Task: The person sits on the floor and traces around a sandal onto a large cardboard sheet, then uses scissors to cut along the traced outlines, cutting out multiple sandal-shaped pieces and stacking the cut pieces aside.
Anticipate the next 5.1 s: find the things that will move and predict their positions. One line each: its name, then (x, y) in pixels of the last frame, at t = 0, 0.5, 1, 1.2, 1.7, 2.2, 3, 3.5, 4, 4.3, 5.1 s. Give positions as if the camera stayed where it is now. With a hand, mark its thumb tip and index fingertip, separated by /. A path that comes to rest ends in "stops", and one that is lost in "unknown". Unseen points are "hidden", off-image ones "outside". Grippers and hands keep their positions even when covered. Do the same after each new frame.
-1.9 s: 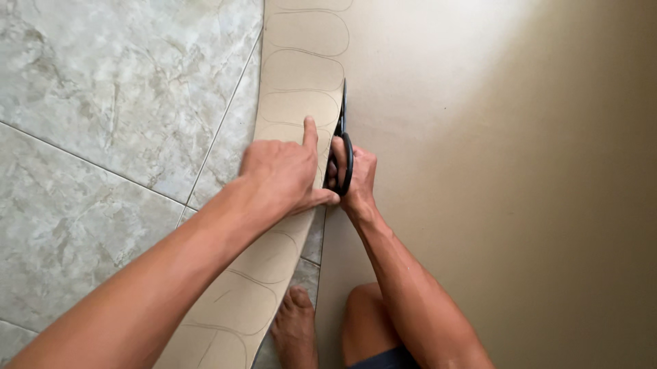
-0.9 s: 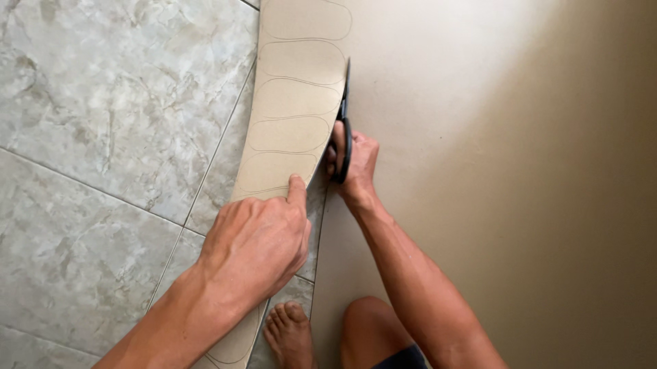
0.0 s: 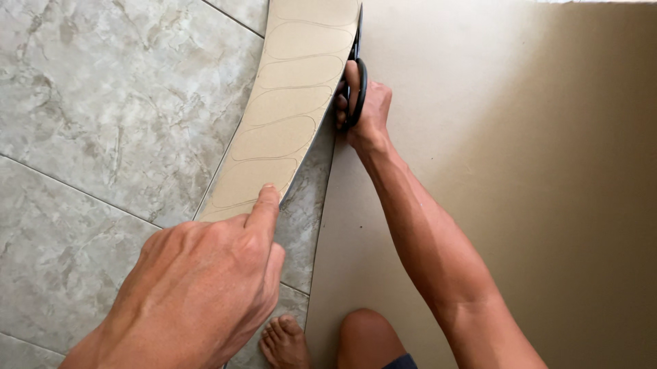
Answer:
black scissors: (356, 68) (382, 59) (445, 279) (450, 271) (454, 257) (376, 235) outside outside outside outside outside
traced cardboard strip with center line: (275, 138) (247, 105) (352, 169) (352, 169) (288, 280) (278, 253) outside outside outside stops
left hand: (262, 249)/(254, 199) (224, 260)/(218, 197) (234, 354)/(225, 317) outside outside outside outside outside outside outside outside
right hand: (346, 63)/(342, 89) (367, 61)/(367, 92) (432, 275)/(454, 278) (433, 267)/(456, 273) (440, 254)/(461, 260) (360, 235)/(368, 234) unknown

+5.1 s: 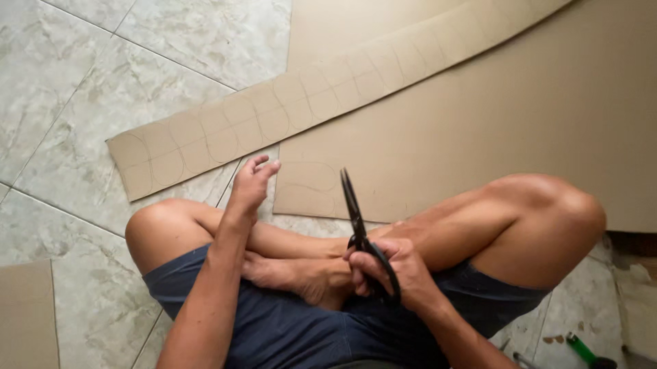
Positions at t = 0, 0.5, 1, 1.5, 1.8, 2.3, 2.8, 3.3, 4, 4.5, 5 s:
black scissors: (362, 243) (391, 162) (394, 181) (376, 188) (374, 190) (366, 190) (359, 179) (353, 172) (345, 167) (340, 167) (335, 170)
small cardboard piece with two outlines: (306, 188) (316, 192) (307, 202) (306, 202) (305, 205) (305, 211) (308, 208) (305, 199) (304, 196) (301, 192) (300, 191)
left hand: (274, 168)/(265, 162) (298, 187)/(301, 184) (307, 200)/(314, 200) (304, 203)/(316, 204) (294, 205)/(301, 208) (292, 210)/(302, 215) (293, 207)/(305, 212) (291, 199)/(305, 203) (290, 196)/(303, 200) stops
right hand: (355, 257)/(349, 262) (384, 164)/(385, 182) (385, 174)/(396, 204) (372, 178)/(381, 209) (370, 187)/(384, 208) (365, 192)/(389, 200) (357, 185)/(384, 175) (350, 179)/(373, 175) (340, 176)/(362, 169) (335, 175)/(356, 167) (335, 174)/(348, 171)

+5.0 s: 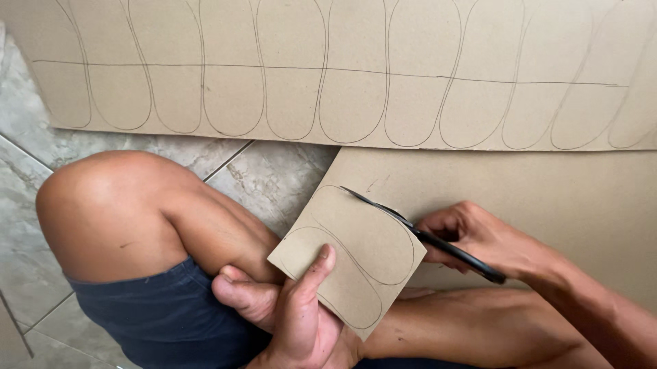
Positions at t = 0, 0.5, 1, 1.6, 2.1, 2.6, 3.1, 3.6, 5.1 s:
black scissors: (423, 235) (419, 242) (538, 348) outside outside outside outside outside outside
traced cardboard strip with center line: (354, 72) (354, 72) (354, 72) (571, 17) (414, 115) (347, 108) (376, 121) (353, 158) (313, 222)
small cardboard piece with two outlines: (349, 258) (340, 318) outside outside stops
left hand: (324, 251)/(342, 230) (311, 300)/(320, 251) (336, 307)/(334, 249) (253, 114)/(279, 115) outside (361, 287)/(373, 245) outside/(343, 356) outside outside
right hand: (420, 250)/(443, 259) (415, 261)/(440, 274) (488, 351)/(544, 349) outside outside outside outside outside outside

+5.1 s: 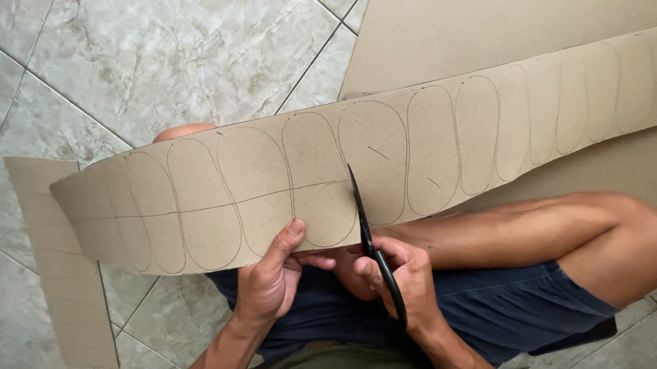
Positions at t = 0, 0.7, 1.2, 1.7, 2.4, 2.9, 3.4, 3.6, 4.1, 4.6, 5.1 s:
black scissors: (372, 249) (376, 249) (381, 251) (373, 249) (373, 250) (366, 235) (354, 220) (364, 223) outside (522, 273) (439, 276)
traced cardboard strip with center line: (334, 174) (335, 179) (333, 205) (323, 208) (322, 208) (307, 206) (248, 223) (201, 230) (350, 210) (331, 176) (356, 169)
left hand: (293, 225)/(310, 207) (297, 226)/(311, 207) (305, 246)/(324, 235) (302, 248)/(322, 238) (304, 247)/(323, 236) (293, 243)/(308, 227) (284, 250)/(302, 232) (286, 256)/(306, 237) (256, 297)/(302, 263) (358, 216)/(373, 201) (385, 228)/(398, 214)
right hand: (355, 263)/(353, 250) (364, 268)/(366, 267) (368, 266)/(374, 273) (362, 262)/(362, 259) (362, 260)/(361, 262) (366, 241)/(362, 268) (339, 222)/(346, 252) (343, 239)/(336, 246) (621, 212)/(637, 210) (513, 283)/(512, 275) (464, 274)/(402, 280)

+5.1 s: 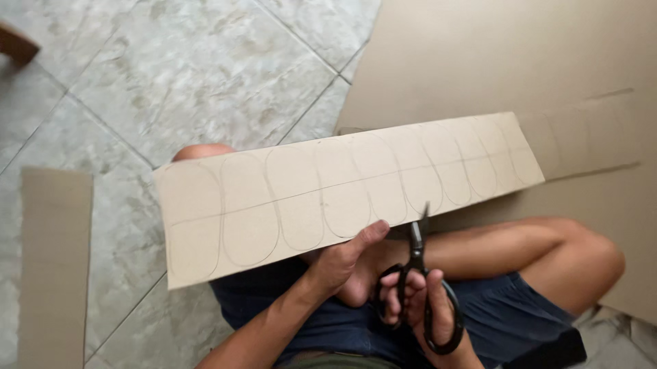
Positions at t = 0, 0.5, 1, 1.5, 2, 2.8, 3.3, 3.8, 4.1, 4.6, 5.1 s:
black scissors: (419, 277) (411, 245) (430, 243) (443, 258) (434, 250) (432, 261) (431, 284) outside outside outside outside
traced cardboard strip with center line: (349, 187) (370, 173) (389, 164) (371, 83) (401, 49) stops
traced cardboard strip without center line: (570, 138) (570, 138) (570, 138) (570, 138) (570, 138) (449, 133) (412, 123) (429, 104) stops
large cardboard sheet: (518, 77) (518, 77) (518, 77) (518, 77) (518, 77) (518, 77) (518, 77) (518, 77) outside outside outside
left hand: (374, 228)/(384, 221) (195, 254)/(215, 248) (218, 209)/(233, 193) (283, 162)/(272, 127) (282, 125)/(259, 106) (310, 132)/(314, 123) (287, 127)/(275, 103) (271, 123)/(261, 104) (266, 103)/(255, 91) (612, 242)/(651, 223) outside
right hand: (439, 273)/(388, 283) (434, 215)/(395, 234) (450, 230)/(418, 251) (452, 267)/(414, 257) (436, 252)/(406, 254) (419, 263)/(406, 263) (414, 289)/(429, 279) (639, 322)/(640, 331) outside outside outside

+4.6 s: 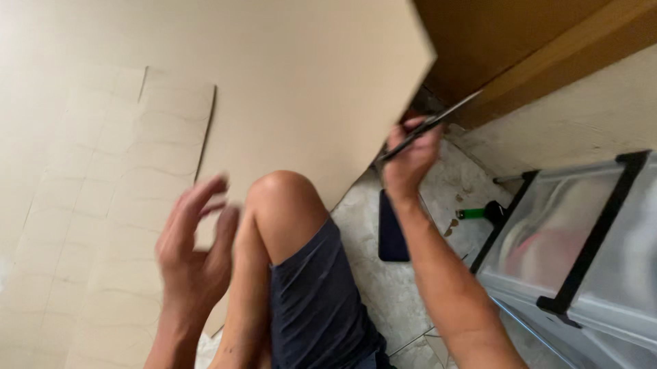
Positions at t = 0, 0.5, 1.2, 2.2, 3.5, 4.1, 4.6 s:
black scissors: (426, 125) (422, 134) (372, 157) (378, 103) (466, 192) (278, 236) (287, 264)
large cardboard sheet: (267, 82) (275, 66) (209, 4) (205, 6) (165, 84) stops
bundle of cardboard scraps: hidden hidden (377, 75) (352, 80) (395, 127) (144, 310) (148, 317)
left hand: (223, 210)/(209, 182) (314, 151)/(311, 134) (320, 22)/(284, 0) (242, 81)/(242, 77) (229, 176)/(232, 143) (135, 293)/(168, 278) (138, 309)/(169, 298)
right hand: (395, 129)/(409, 128) (398, 130)/(411, 129) (359, 145)/(371, 145) (356, 110)/(388, 99) (405, 151)/(439, 141) (280, 253)/(282, 227) (384, 152)/(402, 131)

